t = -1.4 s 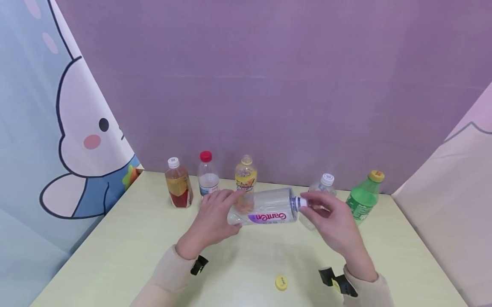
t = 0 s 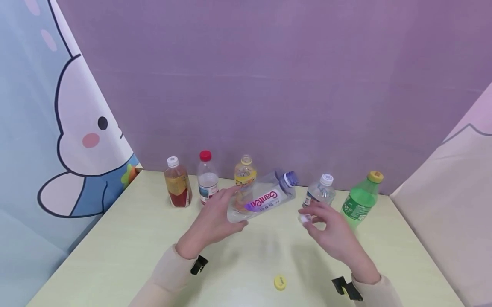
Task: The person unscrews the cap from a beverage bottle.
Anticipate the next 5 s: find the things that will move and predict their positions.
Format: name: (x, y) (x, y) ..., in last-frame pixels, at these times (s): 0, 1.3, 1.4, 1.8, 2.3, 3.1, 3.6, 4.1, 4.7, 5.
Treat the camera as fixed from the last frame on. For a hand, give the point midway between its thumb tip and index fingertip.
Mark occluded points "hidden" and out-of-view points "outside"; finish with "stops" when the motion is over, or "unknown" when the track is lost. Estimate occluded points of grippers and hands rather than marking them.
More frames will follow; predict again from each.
clear Ganten water bottle: (263, 198) (267, 193) (268, 193) (278, 194) (281, 194) (277, 189) (279, 187) (280, 183) stops
white cap with red logo: (304, 218) (296, 275) (296, 278) (294, 281) (296, 283) stops
left hand: (243, 206) (263, 206) (264, 206) (274, 204) (277, 204) (275, 200) (277, 198) (277, 196) stops
right hand: (301, 219) (292, 281) (291, 284) (291, 288) (293, 289) (304, 239) (322, 209) (324, 188) (318, 189) (318, 191)

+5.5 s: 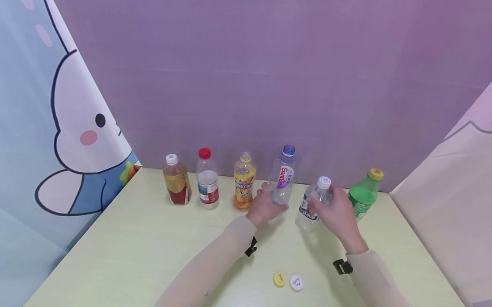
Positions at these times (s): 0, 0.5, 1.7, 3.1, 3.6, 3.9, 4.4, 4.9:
clear bottle with portrait label: (313, 206) (311, 207) (285, 216) (272, 217) (273, 222) stops
white cap with blue logo: (324, 182) (324, 183) (313, 191) (300, 195) (305, 210) stops
left hand: (275, 195) (268, 200) (273, 222) (263, 225) (261, 227) (261, 226) (258, 225) (257, 224)
right hand: (317, 192) (314, 194) (297, 203) (296, 201) (304, 204) (301, 206) (300, 208) (299, 210)

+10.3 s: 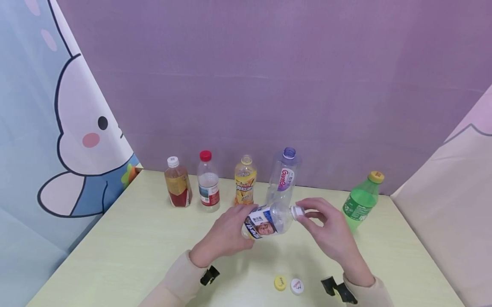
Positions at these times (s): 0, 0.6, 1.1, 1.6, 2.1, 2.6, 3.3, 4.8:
clear bottle with portrait label: (265, 222) (265, 222) (266, 223) (266, 224) (266, 224) (263, 215) (252, 210) (249, 210)
white cap with blue logo: (298, 212) (297, 211) (298, 213) (298, 214) (300, 213) (310, 208) (277, 251) (260, 280)
left hand: (254, 225) (255, 225) (256, 227) (257, 227) (256, 227) (254, 222) (247, 216) (249, 216)
right hand: (296, 211) (297, 211) (298, 211) (297, 213) (299, 211) (306, 209) (272, 254) (262, 243)

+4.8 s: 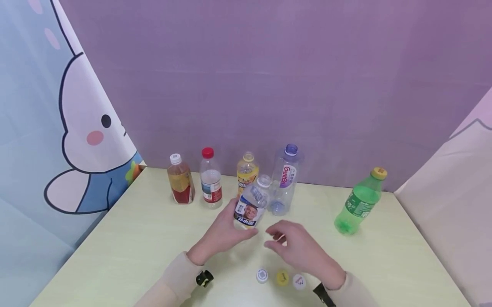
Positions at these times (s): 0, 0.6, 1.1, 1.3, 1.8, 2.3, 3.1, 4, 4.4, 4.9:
clear bottle with portrait label: (251, 207) (260, 215) (271, 214) (280, 213) (299, 207) (310, 199) (315, 196) stops
clear bottle with red and white label: (211, 180) (211, 180) (211, 180) (211, 180) (211, 180) (211, 180) (211, 179) (212, 181) (221, 188) (234, 200)
red bottle cap: (208, 152) (208, 152) (208, 152) (208, 152) (208, 152) (208, 152) (207, 153) (212, 152) (226, 161) (249, 174)
left hand: (251, 213) (261, 221) (261, 222) (251, 213) (209, 178) (206, 168) (209, 172) (213, 175) (224, 184) (238, 197)
right hand: (264, 239) (272, 206) (277, 205) (286, 203) (303, 197) (316, 187) (320, 184) (331, 185) (325, 187) (300, 200)

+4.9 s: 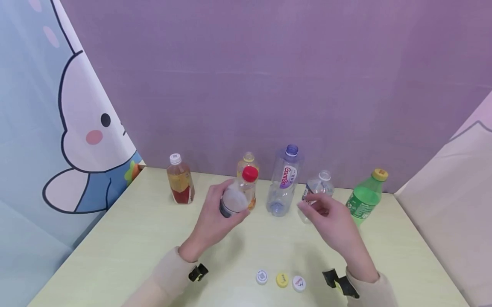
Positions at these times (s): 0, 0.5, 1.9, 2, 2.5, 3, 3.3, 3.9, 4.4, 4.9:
clear bottle with red and white label: (234, 200) (250, 214) (254, 228) (254, 228) (252, 226) stops
red bottle cap: (250, 174) (278, 194) (293, 220) (294, 220) (291, 216) stops
left hand: (239, 198) (257, 212) (262, 228) (263, 228) (261, 225) (262, 227) (261, 227) stops
right hand: (300, 201) (294, 207) (287, 217) (288, 217) (287, 217) (286, 220) (285, 219) (287, 214) (286, 218) (286, 213)

